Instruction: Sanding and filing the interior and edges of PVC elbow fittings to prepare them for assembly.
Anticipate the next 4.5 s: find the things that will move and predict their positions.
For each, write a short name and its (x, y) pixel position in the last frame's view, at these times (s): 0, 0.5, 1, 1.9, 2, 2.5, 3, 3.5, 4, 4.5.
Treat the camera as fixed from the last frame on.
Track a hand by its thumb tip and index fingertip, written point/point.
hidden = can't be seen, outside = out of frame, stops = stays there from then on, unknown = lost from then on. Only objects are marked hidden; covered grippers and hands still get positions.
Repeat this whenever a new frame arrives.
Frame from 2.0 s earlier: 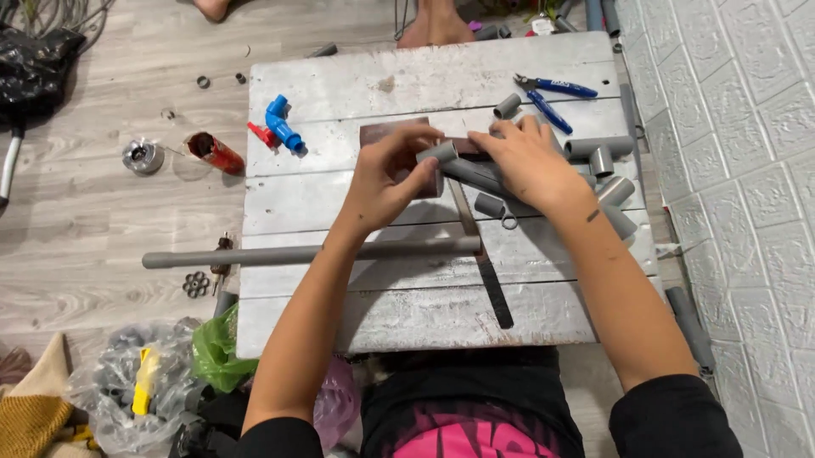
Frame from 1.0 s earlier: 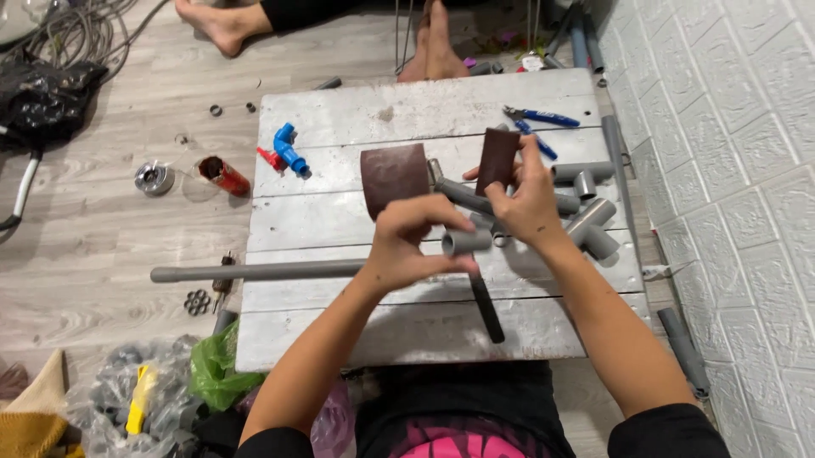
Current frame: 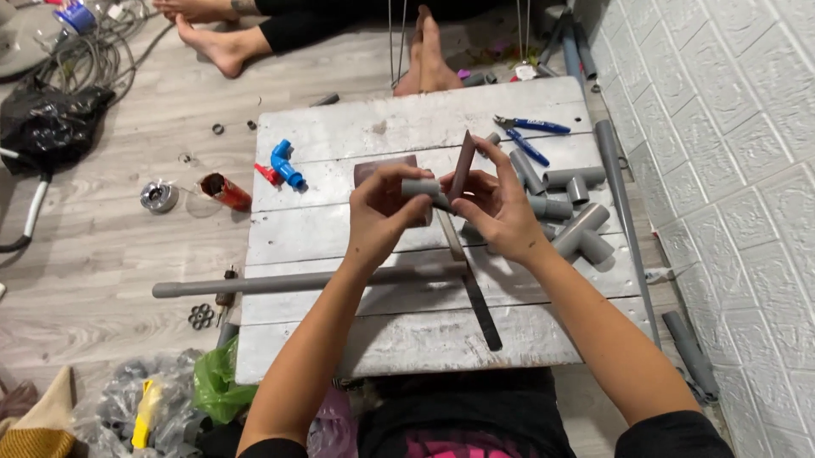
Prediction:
flat brown sanding block: (462, 168) (441, 183) (439, 191) (434, 194) (437, 193) (438, 196) (457, 182) (447, 186) (442, 190) (436, 195)
left hand: (436, 203)/(424, 178) (435, 203)/(426, 188) (430, 200)/(429, 184) (425, 196)/(422, 181) (430, 199)/(427, 180) (430, 197)/(415, 163) (426, 192)/(417, 172) (427, 196)/(422, 178) (430, 195)/(427, 177) (420, 190)/(418, 174)
right hand: (452, 203)/(473, 137) (449, 208)/(449, 172) (448, 205)/(444, 174) (445, 206)/(433, 180) (446, 205)/(434, 177) (449, 205)/(434, 169) (471, 188)/(459, 156) (459, 198)/(453, 161) (452, 203)/(444, 166) (443, 211)/(435, 173)

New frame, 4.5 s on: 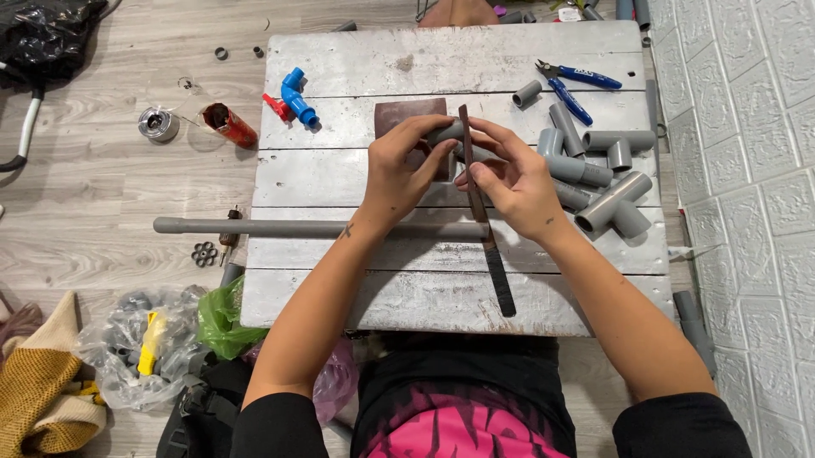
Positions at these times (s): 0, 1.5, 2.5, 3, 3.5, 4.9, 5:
short grey PVC pipe piece: (446, 132) (445, 134) (454, 145) (445, 137) (465, 172) stops
flat brown sanding block: (467, 146) (466, 145) (470, 140) (463, 145) (496, 117) (506, 138) (506, 138)
short grey PVC pipe piece: (527, 93) (527, 93) (527, 93) (527, 93) (527, 93) (490, 170) (487, 174)
left hand: (451, 139)/(451, 119) (453, 140)/(452, 121) (460, 150)/(462, 131) (450, 145)/(454, 125) (472, 178)/(481, 158) (472, 201)/(473, 145) (474, 207)/(476, 147)
right hand: (474, 165)/(470, 120) (472, 169)/(473, 122) (472, 162)/(473, 115) (466, 166)/(465, 119) (500, 144)/(503, 90) (483, 182)/(498, 141) (481, 185)/(495, 145)

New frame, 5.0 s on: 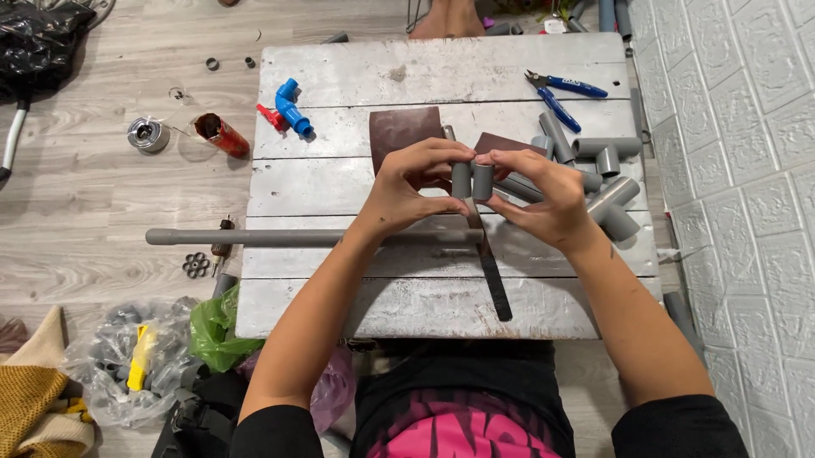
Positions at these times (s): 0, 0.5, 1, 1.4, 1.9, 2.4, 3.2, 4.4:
short grey PVC pipe piece: (461, 179) (465, 182) (464, 189) (464, 190) (465, 184) (446, 183) (449, 176) (444, 150)
short grey PVC pipe piece: (483, 181) (486, 180) (486, 188) (488, 188) (495, 184) (533, 160) (508, 169) (544, 144)
left hand: (470, 213)/(472, 154) (474, 213)/(477, 160) (472, 216)/(480, 166) (474, 217)/(482, 168) (474, 217)/(479, 155) (432, 188)/(460, 174) (448, 185)/(456, 152) (431, 155)/(442, 123)
right hand: (477, 191)/(491, 152) (484, 195)/(493, 154) (480, 195)/(488, 173) (481, 196)/(488, 174) (486, 199)/(493, 163) (530, 170)/(516, 144) (491, 193)/(503, 146) (531, 153)/(533, 131)

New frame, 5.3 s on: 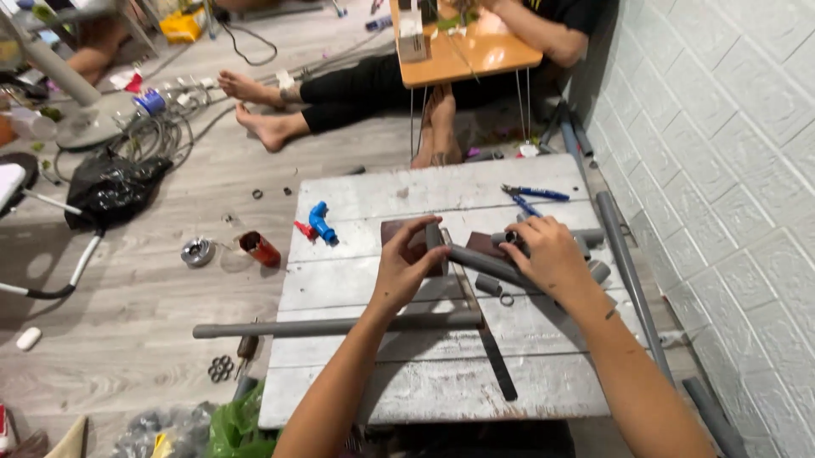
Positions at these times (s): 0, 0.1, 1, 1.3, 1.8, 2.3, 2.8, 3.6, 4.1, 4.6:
short grey PVC pipe piece: (434, 238) (435, 240) (442, 248) (434, 254) (367, 210) (343, 226) (393, 228) (453, 251) (454, 257) (457, 261)
short grey PVC pipe piece: (513, 237) (505, 240) (503, 243) (503, 243) (503, 243) (503, 243) (495, 267) (466, 236) (469, 247) (474, 258)
curled brown sandpaper sheet: (401, 237) (401, 237) (401, 237) (401, 237) (396, 231) (390, 223) stops
left hand: (449, 250)/(438, 217) (449, 255)/(438, 218) (457, 260)/(445, 229) (447, 267)/(438, 239) (374, 215)/(370, 199) (351, 233)/(346, 215) (408, 245)/(396, 210) (465, 261)/(461, 230) (465, 264)/(463, 237) (470, 267)/(469, 240)
right hand: (506, 246)/(508, 232) (506, 246)/(506, 229) (541, 222)/(547, 227) (558, 272)/(555, 257) (555, 252)/(545, 238) (559, 274)/(561, 259) (502, 309)/(487, 281) (468, 256)/(473, 237) (469, 256)/(475, 242) (472, 261)/(478, 246)

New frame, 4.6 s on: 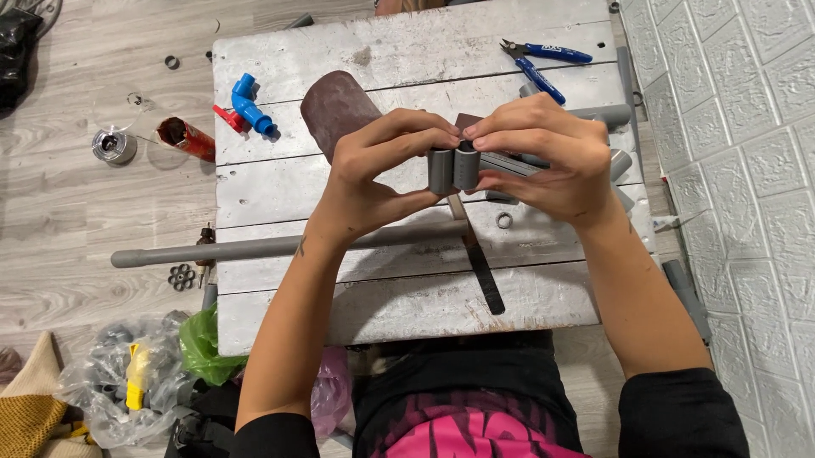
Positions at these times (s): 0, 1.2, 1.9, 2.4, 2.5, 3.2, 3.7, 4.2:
short grey PVC pipe piece: (441, 172) (325, 188) (212, 310) (234, 241) (235, 223) (161, 166) (227, 147) (179, 229)
short grey PVC pipe piece: (466, 167) (515, 202) (484, 185) stops
short grey PVC pipe piece: hidden hidden hidden (694, 274) (694, 274) (679, 236) (670, 215) (672, 201)
long grey PVC pipe: (288, 247) (288, 247) (288, 247) (288, 247) (288, 247) (333, 148) (236, 196) (236, 196)
low white wooden table: (424, 170) (424, 170) (424, 170) (424, 170) (424, 170) (424, 170) (424, 170) (421, 132)
left hand: (459, 179)/(460, 141) (352, 204)/(329, 165) (228, 315)/(212, 299) (249, 243)/(237, 235) (247, 227)/(237, 219) (189, 167)/(143, 150) (256, 157)/(220, 135) (190, 237)/(179, 213)
right hand: (462, 171)/(473, 148) (522, 220)/(523, 183) (622, 293)/(635, 265) (633, 241)/(623, 228) (614, 230)/(617, 219) (614, 240)/(618, 233) (680, 203)/(674, 197) (684, 189)/(673, 184)

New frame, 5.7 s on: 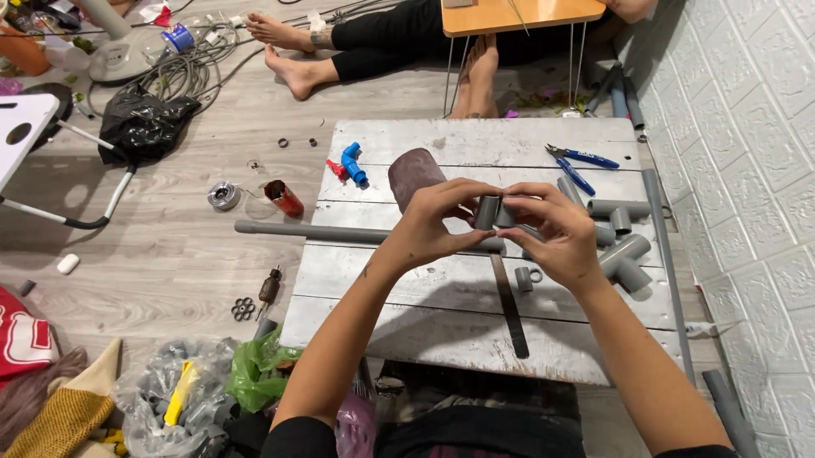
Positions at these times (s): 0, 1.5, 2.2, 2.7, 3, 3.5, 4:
short grey PVC pipe piece: (486, 212) (465, 209) (461, 230) stops
short grey PVC pipe piece: (506, 212) (494, 214) (474, 232) stops
low white wooden table: (481, 240) (481, 240) (481, 240) (481, 240) (479, 240) (492, 247) (498, 261)
left hand: (493, 234)/(500, 191) (465, 229)/(465, 198) (461, 197)/(475, 172) (323, 257)/(323, 230) (301, 300)/(285, 273) (311, 322)/(304, 287) (327, 346)/(308, 310)
right hand: (500, 232)/(505, 200) (494, 221)/(494, 206) (495, 207)/(486, 176) (796, 318)/(793, 284) (702, 318)/(690, 289) (722, 331)/(723, 306) (727, 353)/(714, 330)

